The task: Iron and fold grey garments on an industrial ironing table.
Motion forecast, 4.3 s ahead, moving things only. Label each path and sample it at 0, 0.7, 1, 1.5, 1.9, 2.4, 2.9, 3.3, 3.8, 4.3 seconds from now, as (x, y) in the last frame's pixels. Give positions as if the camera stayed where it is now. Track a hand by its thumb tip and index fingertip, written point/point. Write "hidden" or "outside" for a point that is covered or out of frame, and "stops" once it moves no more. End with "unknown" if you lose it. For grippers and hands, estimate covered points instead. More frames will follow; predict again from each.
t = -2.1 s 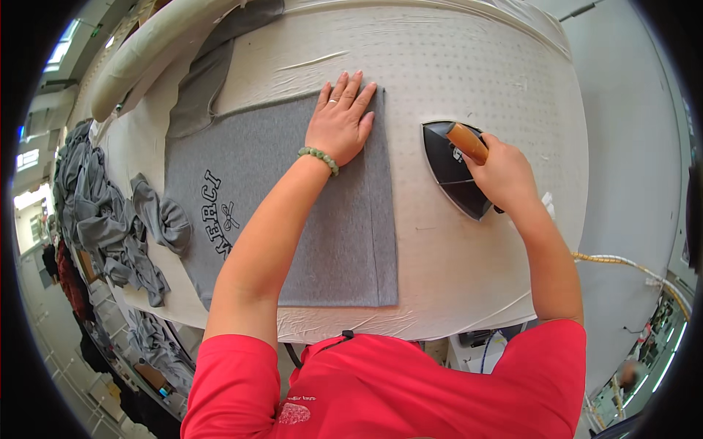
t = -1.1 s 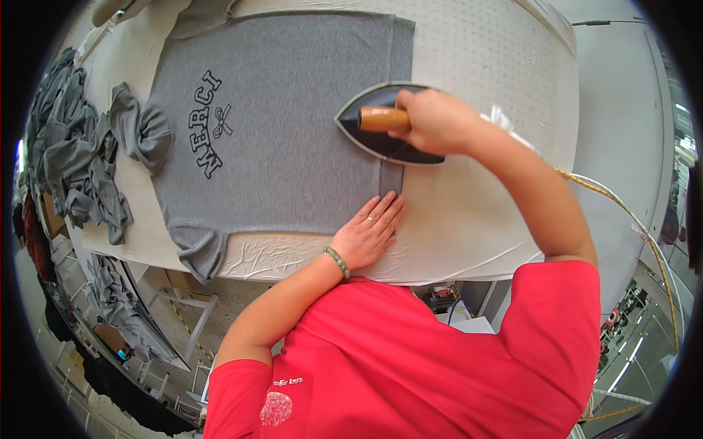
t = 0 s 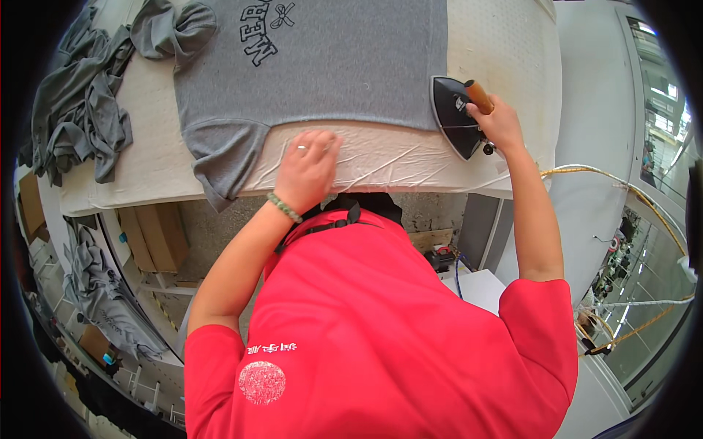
black steam iron with wooden handle: (460, 114) (477, 101) (477, 101) (477, 101) (471, 101) (435, 126) (294, 129) (442, 129) (436, 97) outside
grey MERCI hoodie: (302, 60) (298, 65) (298, 63) (306, 55) (305, 60) (300, 62) (302, 53) (314, 36) stops
left hand: (331, 161)/(339, 138) (391, 160)/(393, 127) (388, 157)/(387, 124) (398, 145)/(403, 122) (413, 147)/(421, 124) (337, 127)/(339, 119) (242, 160)/(245, 151) (287, 138)/(285, 113) (417, 21)/outside outside
right hand: (468, 105)/(478, 100) (386, 87)/(373, 68) (389, 100)/(377, 80) (426, 143)/(421, 127) (481, 103)/(485, 101) (445, 128)/(451, 111) (304, 122)/(309, 113) (447, 126)/(461, 112) (453, 112)/(453, 92) outside

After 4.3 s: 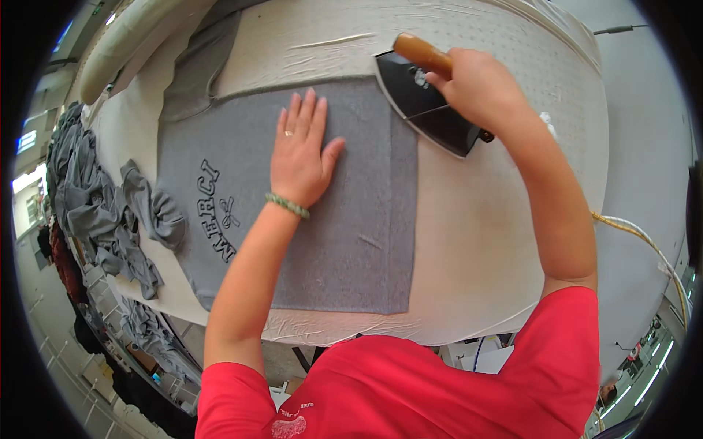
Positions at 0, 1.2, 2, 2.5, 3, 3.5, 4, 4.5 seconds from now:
black steam iron with wooden handle: (426, 101) (500, 215) stops
grey MERCI hoodie: (280, 198) (276, 316) (192, 325) (159, 366) (158, 380) (176, 337) stops
left hand: (339, 140)/(322, 101) (258, 391)/(265, 389) (184, 385)/(191, 384) outside (172, 416)/(170, 419) (208, 368)/(207, 372) (203, 381)/(208, 381) (204, 377)/(204, 379)
right hand: (433, 76)/(452, 73) (234, 256)/(225, 243) (143, 268)/(136, 260) (107, 297)/(105, 289) (109, 367)/(105, 369) (172, 330)/(163, 322) (164, 332)/(165, 328) (165, 322)/(167, 315)

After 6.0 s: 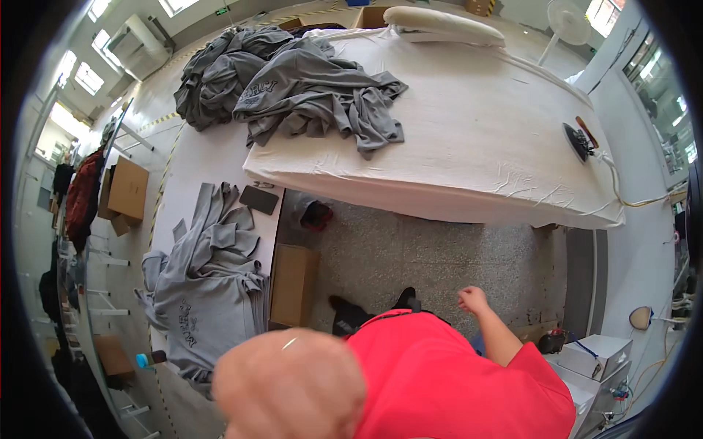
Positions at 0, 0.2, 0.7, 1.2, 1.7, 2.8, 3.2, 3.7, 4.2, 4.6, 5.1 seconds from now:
grey MERCI hoodie: (313, 90) (313, 90) (313, 90) (313, 90) (287, 79) (527, 132) (530, 122) (513, 128) (503, 116) (502, 131) (535, 131)
left hand: outside (464, 424)/(508, 406) (440, 128)/(500, 133) (285, 16)/(316, 14) (276, 23)/(288, 25) (633, 131)/(639, 139) (587, 121)/(587, 126) (538, 107)/(541, 113) (513, 121)/(515, 119) (554, 138)/(557, 142) (540, 155)/(537, 154)
right hand: (458, 293)/(458, 296) (478, 313)/(478, 316) (465, 292)/(466, 294) (379, 116)/(380, 112) (368, 38)/(371, 35) (549, 197)/(546, 201) (545, 175)/(547, 180) (541, 154)/(549, 159) (506, 116)/(502, 112) (526, 125)/(525, 120) (629, 130)/(626, 128)

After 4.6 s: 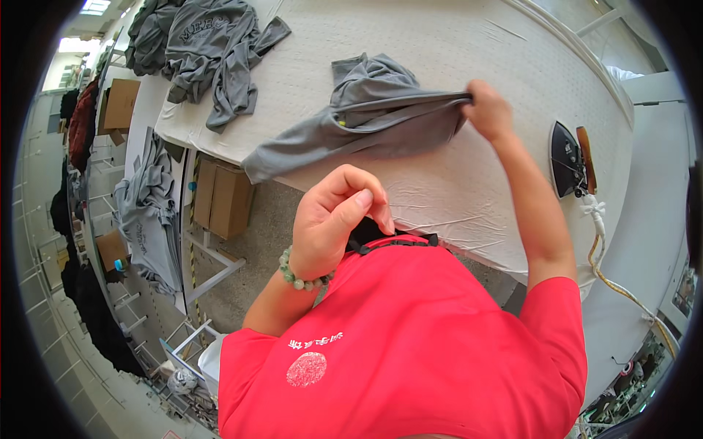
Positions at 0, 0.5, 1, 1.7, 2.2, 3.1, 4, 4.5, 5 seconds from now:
grey MERCI hoodie: (373, 115) (450, 125) (461, 126) (453, 121) (454, 122) (456, 120) (485, 139) (544, 235) outside
left hand: (359, 194)/(370, 202) (436, 170)/(432, 166) (458, 149)/(460, 146) (447, 152)/(449, 149) (445, 152)/(447, 148) (442, 148)/(449, 145) (457, 134)/(463, 131) (404, 164)/(414, 157) outside
right hand: (469, 103)/(472, 94) (591, 311)/(589, 302) (544, 416)/(552, 396) (490, 397)/(526, 375) (519, 391)/(561, 365) (544, 379)/(549, 360) (558, 197)/(563, 194) (662, 226)/(662, 222) unknown

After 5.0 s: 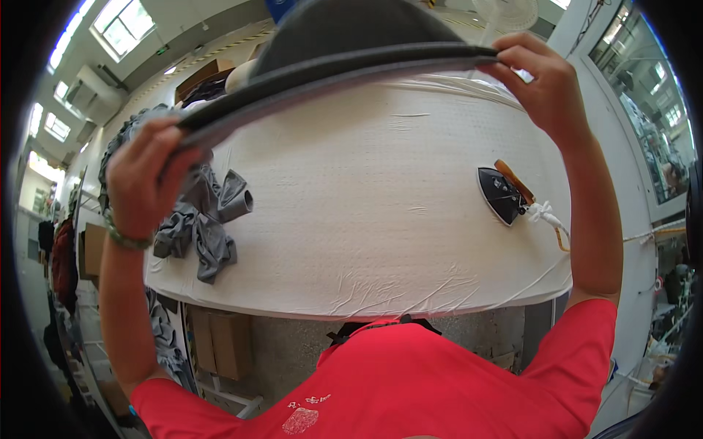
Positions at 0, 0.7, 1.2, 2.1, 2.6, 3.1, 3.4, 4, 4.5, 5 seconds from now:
black steam iron with wooden handle: (504, 193) (504, 193) (504, 193) (504, 193) (504, 193) (504, 193) (504, 193) (497, 212) (467, 233) (385, 270)
grey MERCI hoodie: (335, 60) (307, 192) (340, 235) (355, 244) stops
left hand: (183, 148)/(176, 137) (284, 189)/(277, 181) (352, 281)/(358, 275) (430, 238)/(428, 234) (433, 234)/(434, 229) (444, 254)/(446, 237) (399, 286)/(393, 263) (448, 267)/(443, 238) (429, 270)/(422, 245) (357, 298)/(354, 284)
right hand: (485, 71)/(495, 62) (451, 134)/(448, 129) (466, 215)/(464, 213) (530, 345)/(521, 346) (533, 339)/(519, 343) (456, 244)/(446, 228) (445, 258)/(446, 233) (503, 207)/(510, 191) (471, 227)/(474, 219) (390, 284)/(389, 273)

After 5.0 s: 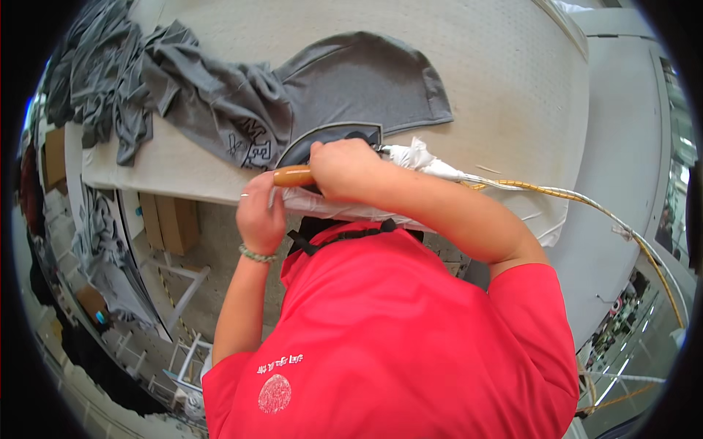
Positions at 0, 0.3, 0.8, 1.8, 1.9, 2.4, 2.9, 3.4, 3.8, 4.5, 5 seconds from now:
black steam iron with wooden handle: (324, 154) (404, 121) (409, 97) (471, 161) (486, 168) (492, 162) (494, 161) (494, 160) (496, 157) stops
grey MERCI hoodie: (280, 104) (280, 104) (280, 104) (280, 104) (280, 104) (280, 104) (280, 104) (280, 104) (280, 104) (284, 103) (221, 110)
left hand: (282, 186)/(278, 167) (318, 74)/(310, 44) (387, 46)/(377, 33) (230, 105)/(236, 81) (82, 271)/(87, 262) outside outside outside (561, 418)/(564, 406) (433, 123)/(435, 111) (181, 166)/(185, 158)
right hand: (329, 173)/(331, 157) (406, 120)/(432, 121) (423, 94)/(435, 105) (485, 151)/(492, 159) (499, 160)/(504, 169) (507, 156)/(510, 162) (508, 154)/(513, 158) (508, 152)/(513, 157) (508, 149)/(513, 153) (509, 146)/(515, 151) (504, 142)/(509, 151)

